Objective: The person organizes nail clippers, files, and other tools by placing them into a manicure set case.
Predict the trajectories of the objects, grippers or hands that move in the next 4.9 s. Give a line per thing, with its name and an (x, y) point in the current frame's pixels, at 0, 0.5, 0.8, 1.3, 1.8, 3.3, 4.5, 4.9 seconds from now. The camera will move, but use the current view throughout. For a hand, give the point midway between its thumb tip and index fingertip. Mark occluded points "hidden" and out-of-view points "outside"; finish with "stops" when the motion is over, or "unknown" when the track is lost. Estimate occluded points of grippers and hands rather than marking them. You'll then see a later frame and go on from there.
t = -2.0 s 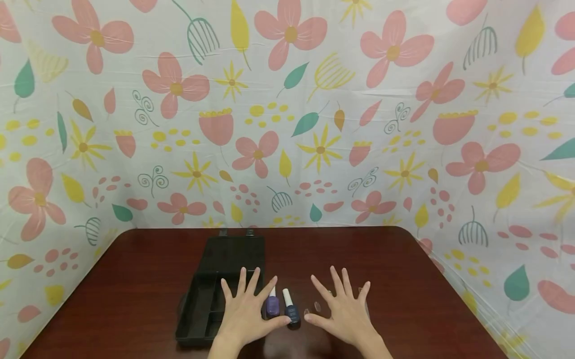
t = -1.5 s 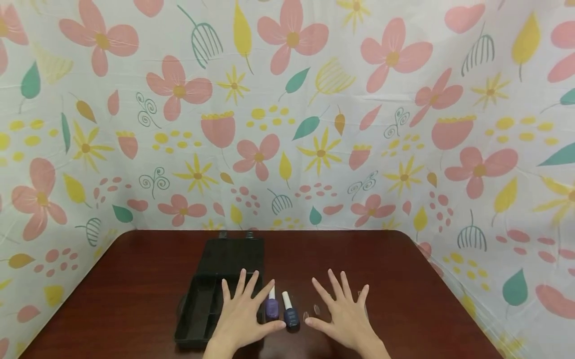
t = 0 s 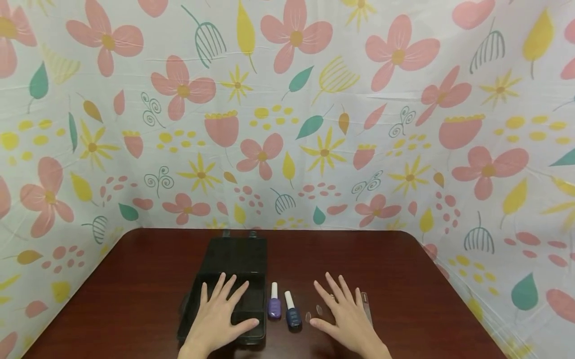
left hand: (262, 300) (245, 303) (234, 305) (216, 308) (207, 305) (196, 317) stops

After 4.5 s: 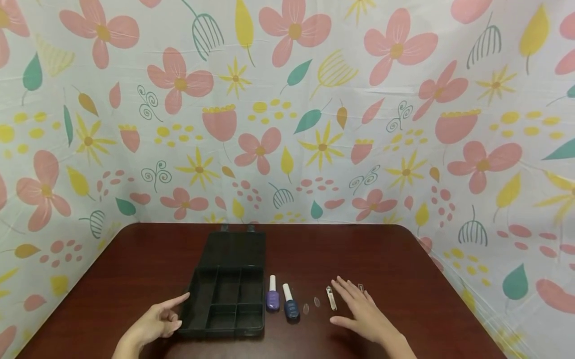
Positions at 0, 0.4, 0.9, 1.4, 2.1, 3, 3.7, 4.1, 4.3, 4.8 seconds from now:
clear glass nail file: (362, 292) (362, 292) (362, 292) (362, 292) (362, 292) (365, 301) (369, 301) (365, 295) (362, 292) (349, 289)
right hand: (340, 298) (349, 300) (361, 302) (370, 303) (370, 300) (369, 299) (372, 293) (374, 285) (373, 280) (362, 276)

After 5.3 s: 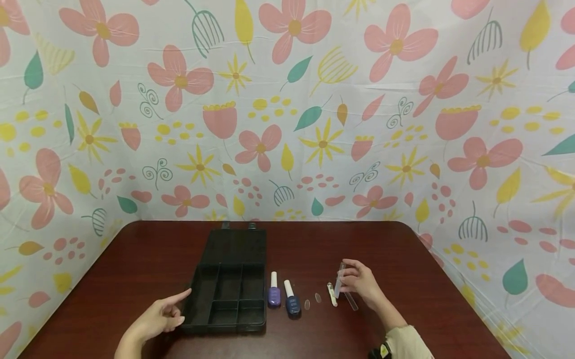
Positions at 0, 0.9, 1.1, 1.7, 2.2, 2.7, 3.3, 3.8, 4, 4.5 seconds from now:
clear glass nail file: (339, 280) (321, 280) (316, 279) (303, 279) (289, 272) (269, 270) (254, 274) (246, 281) stops
right hand: (351, 269) (333, 269) (327, 268) (315, 269) (301, 262) (282, 258) (266, 262) (258, 268) (256, 271) (253, 275)

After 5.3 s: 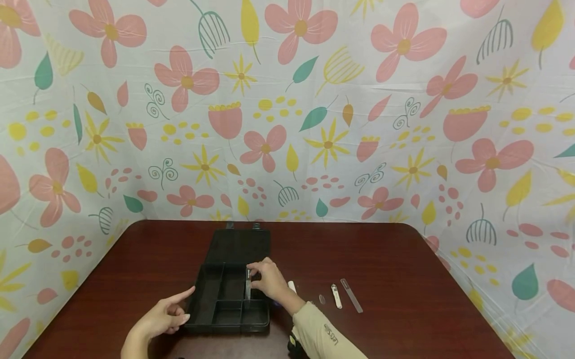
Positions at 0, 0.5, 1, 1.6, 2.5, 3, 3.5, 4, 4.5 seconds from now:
right hand: (257, 275) (257, 277) (259, 277) (270, 276) (294, 275) (308, 275) (319, 277) (329, 282) (343, 285)

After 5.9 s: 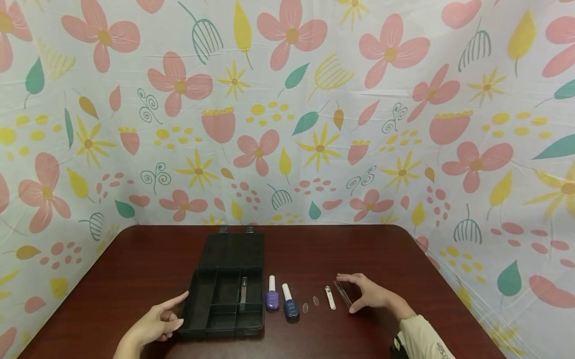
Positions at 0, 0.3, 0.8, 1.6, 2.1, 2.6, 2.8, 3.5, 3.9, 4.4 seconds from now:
clear glass nail file: (344, 295) (344, 295) (344, 295) (347, 296) (349, 298) (348, 292) (346, 290) (335, 282) (329, 281) (320, 279)
right hand: (352, 294) (352, 295) (350, 295) (349, 291) (352, 288) (356, 282) (356, 279) (347, 271) (341, 270) (332, 268)

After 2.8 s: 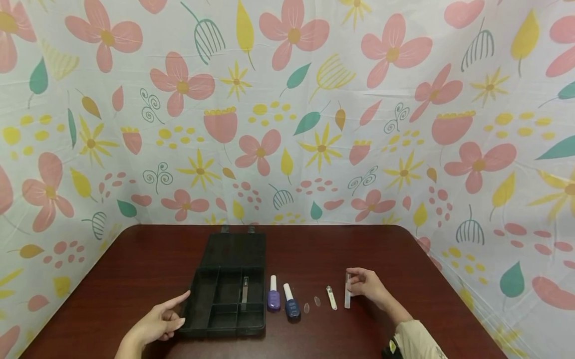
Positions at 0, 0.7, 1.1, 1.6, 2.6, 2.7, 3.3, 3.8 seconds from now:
clear glass nail file: (348, 290) (336, 283) (330, 281) (321, 280) (301, 280) (298, 280) (289, 281) (280, 279)
right hand: (357, 279) (348, 271) (343, 270) (334, 268) (314, 268) (312, 268) (300, 268) (292, 266)

